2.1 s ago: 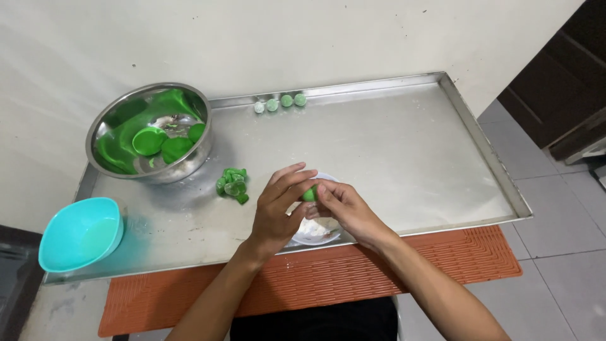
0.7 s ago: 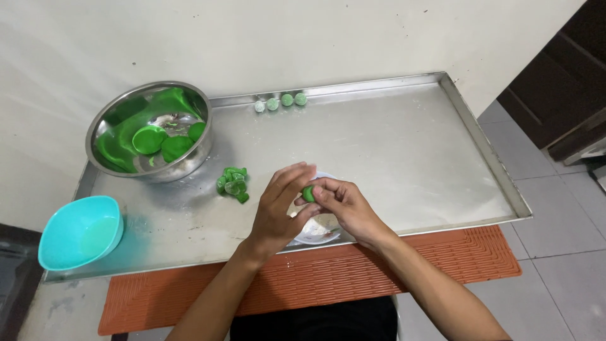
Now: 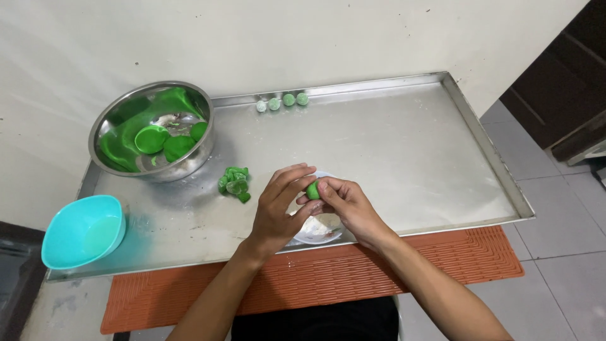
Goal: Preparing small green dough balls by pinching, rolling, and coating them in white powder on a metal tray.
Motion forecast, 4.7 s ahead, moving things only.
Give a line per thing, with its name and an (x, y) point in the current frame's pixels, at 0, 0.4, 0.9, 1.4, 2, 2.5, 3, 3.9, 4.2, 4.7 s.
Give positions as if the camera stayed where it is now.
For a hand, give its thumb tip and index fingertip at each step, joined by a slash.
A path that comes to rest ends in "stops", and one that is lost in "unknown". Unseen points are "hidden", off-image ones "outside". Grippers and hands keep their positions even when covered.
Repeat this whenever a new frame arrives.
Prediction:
right hand: (314, 180)/(299, 190) (315, 179)/(301, 193) (315, 182)/(303, 196) (478, 191)/(404, 195) (482, 204)/(412, 196) (448, 187)/(377, 198) (311, 186)/(299, 184) (309, 186)/(300, 188) (309, 187)/(300, 190) (318, 181)/(302, 186)

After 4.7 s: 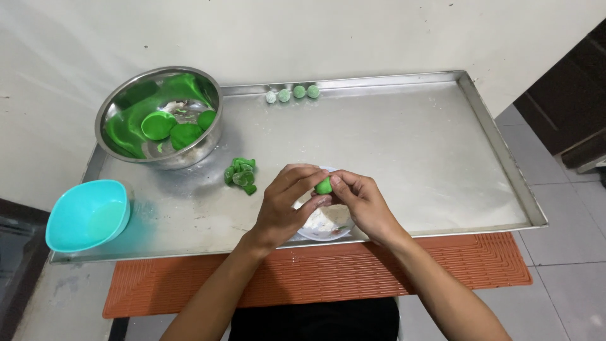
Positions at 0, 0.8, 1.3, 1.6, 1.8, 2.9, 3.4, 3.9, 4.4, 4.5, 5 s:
small green dough ball: (324, 186) (322, 185) (324, 183) (324, 185) (321, 183) (314, 176) stops
left hand: (329, 196)/(332, 175) (333, 197)/(332, 166) (329, 194)/(332, 167) (335, 199)/(328, 159) (324, 193)/(330, 168) (330, 195)/(321, 148) (329, 189)/(319, 144) (322, 183)/(321, 151) (322, 184)/(326, 156) (317, 182)/(325, 159) (319, 181)/(325, 152)
right hand: (330, 177)/(314, 181) (326, 177)/(312, 183) (332, 172)/(316, 194) (326, 175)/(312, 187) (342, 162)/(311, 187) (316, 165)/(307, 178) (324, 166)/(312, 177) (325, 164)/(306, 177) (328, 161)/(311, 179) (320, 164)/(310, 181) (320, 165)/(307, 174)

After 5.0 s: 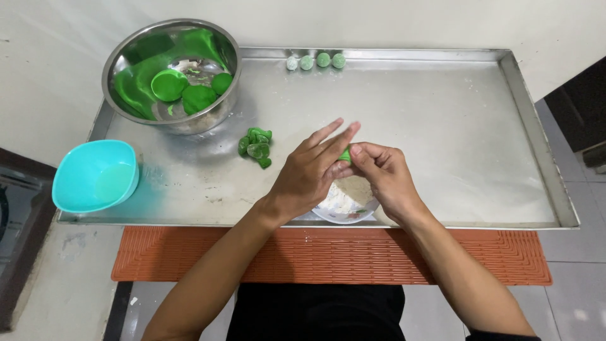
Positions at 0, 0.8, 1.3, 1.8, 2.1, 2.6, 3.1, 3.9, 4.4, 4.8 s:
left hand: (347, 161)/(357, 129) (345, 162)/(357, 138) (354, 170)/(353, 121) (351, 167)/(357, 135) (360, 171)/(353, 119) (354, 168)/(358, 135) (341, 161)/(355, 135) (348, 166)/(358, 137) stops
right hand: (349, 144)/(332, 152) (351, 143)/(334, 162) (354, 145)/(333, 150) (358, 144)/(339, 163) (356, 150)/(341, 158) (355, 149)/(337, 166) (363, 141)/(332, 160) (367, 142)/(335, 161) (347, 148)/(334, 166) (346, 149)/(335, 160)

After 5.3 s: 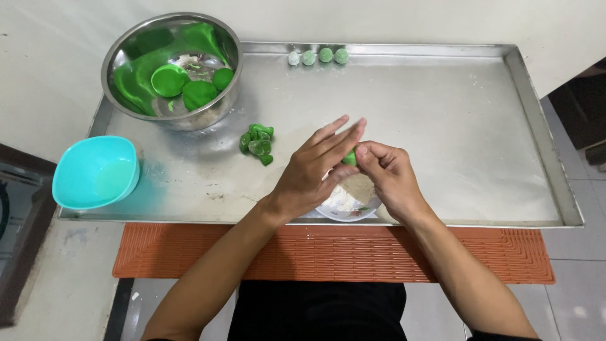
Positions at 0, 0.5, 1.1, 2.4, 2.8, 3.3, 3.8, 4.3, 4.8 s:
left hand: (361, 169)/(366, 130) (361, 169)/(360, 123) (346, 159)/(359, 127) (356, 168)/(363, 133) (355, 164)/(364, 130) (351, 161)/(362, 136) (350, 159)/(365, 138) (345, 157)/(366, 138) (341, 157)/(362, 145)
right hand: (360, 147)/(344, 157) (357, 146)/(337, 157) (369, 139)/(338, 151) (358, 147)/(340, 160) (353, 149)/(336, 151) (364, 140)/(343, 156) (361, 143)/(341, 157) (379, 137)/(343, 153) (360, 141)/(335, 165)

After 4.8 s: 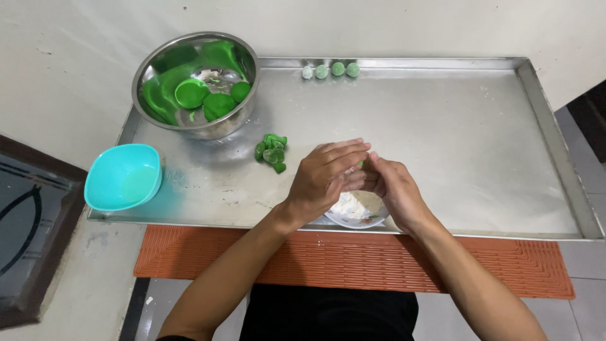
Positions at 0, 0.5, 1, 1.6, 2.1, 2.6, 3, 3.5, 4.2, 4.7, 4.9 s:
left hand: (351, 165)/(371, 154) (355, 166)/(374, 149) (362, 169)/(376, 150) (363, 169)/(374, 148) (361, 166)/(371, 147) (358, 165)/(372, 137) (354, 161)/(371, 151) (357, 160)/(373, 145) (352, 160)/(368, 150) (366, 167)/(374, 147) (362, 164)/(371, 143)
right hand: (369, 150)/(345, 172) (372, 152)/(347, 170) (376, 152)/(351, 164) (386, 148)/(350, 160) (381, 147)/(351, 164) (370, 156)/(350, 163) (366, 156)/(345, 162) (367, 159)/(349, 151) (372, 153)/(345, 161) (364, 155)/(350, 167) (365, 151)/(349, 165)

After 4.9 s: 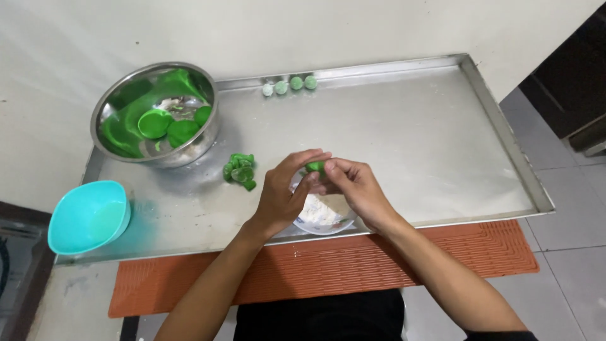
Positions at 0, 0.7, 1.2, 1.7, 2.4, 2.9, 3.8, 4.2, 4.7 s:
small green dough ball: (316, 168) (301, 172) (303, 170) (305, 169) (322, 168) (314, 174) (322, 179) (349, 160) (345, 158)
left hand: (317, 171)/(323, 150) (358, 224)/(368, 217) (367, 243)/(376, 236) (368, 244)/(365, 233) (320, 175)/(320, 154) (320, 176)/(319, 167) (317, 171)/(319, 168) (330, 172)/(339, 161) (332, 171)/(343, 161)
right hand: (319, 158)/(307, 173) (290, 179)/(299, 172) (295, 177)/(307, 171) (299, 173)/(310, 168) (330, 152)/(305, 161) (319, 161)/(306, 168) (321, 162)/(314, 177) (334, 167)/(342, 162) (332, 166)/(353, 169)

